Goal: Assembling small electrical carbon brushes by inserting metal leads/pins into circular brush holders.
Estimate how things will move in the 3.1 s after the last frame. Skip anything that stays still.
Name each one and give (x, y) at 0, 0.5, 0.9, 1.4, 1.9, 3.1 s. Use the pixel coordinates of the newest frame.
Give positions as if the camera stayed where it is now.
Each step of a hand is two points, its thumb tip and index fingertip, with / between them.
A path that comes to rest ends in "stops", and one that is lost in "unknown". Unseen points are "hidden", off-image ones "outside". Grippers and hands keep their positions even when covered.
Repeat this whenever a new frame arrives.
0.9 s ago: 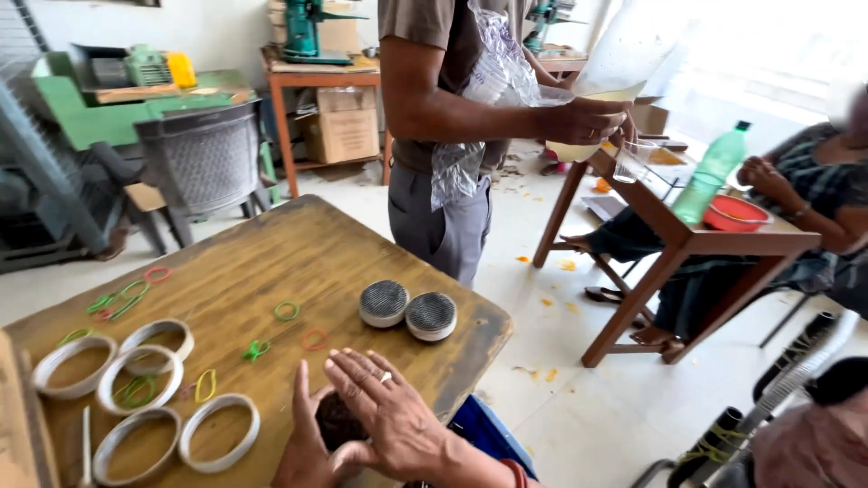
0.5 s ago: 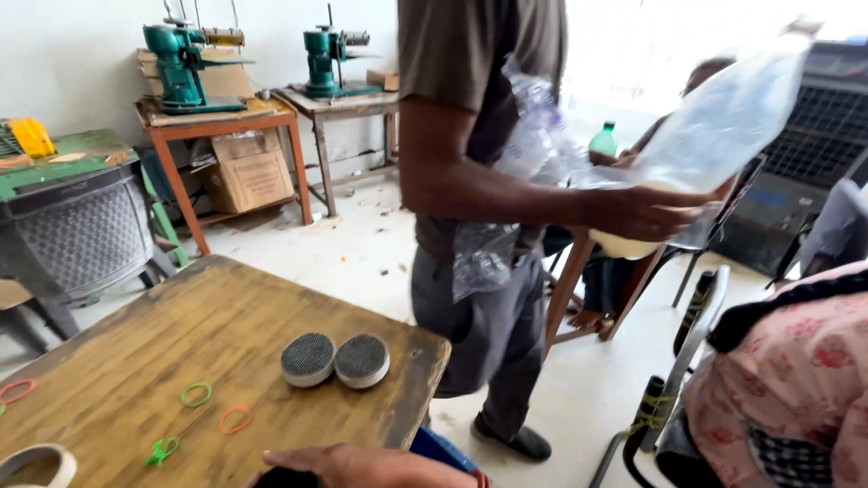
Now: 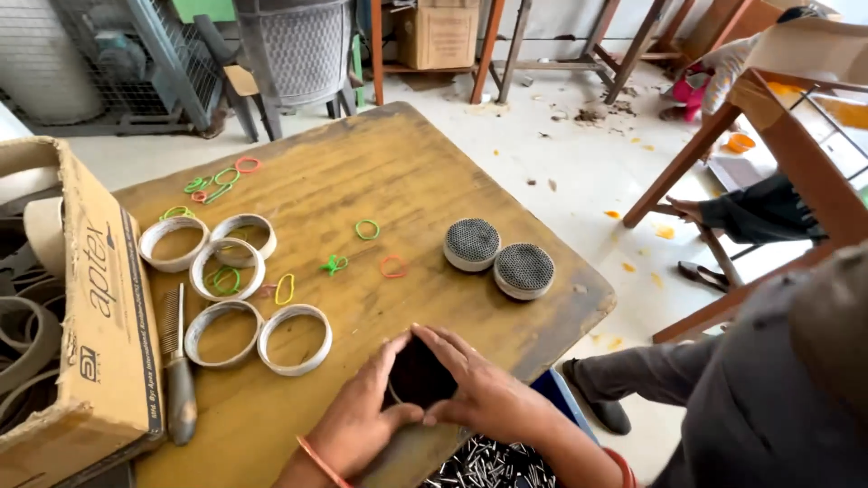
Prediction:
ring holder packed with dark carbon rods: (420, 375) (419, 357) (416, 383) (410, 361) (415, 375) (420, 382)
left hand: (422, 413)/(408, 332) (400, 397)/(389, 334) (398, 430)/(399, 345) (395, 391)/(386, 346) (386, 415)/(396, 340) (405, 420)/(408, 350)
right hand: (425, 425)/(418, 325) (439, 392)/(436, 317) (426, 433)/(406, 344) (424, 382)/(414, 331) (424, 416)/(409, 335) (439, 428)/(422, 346)

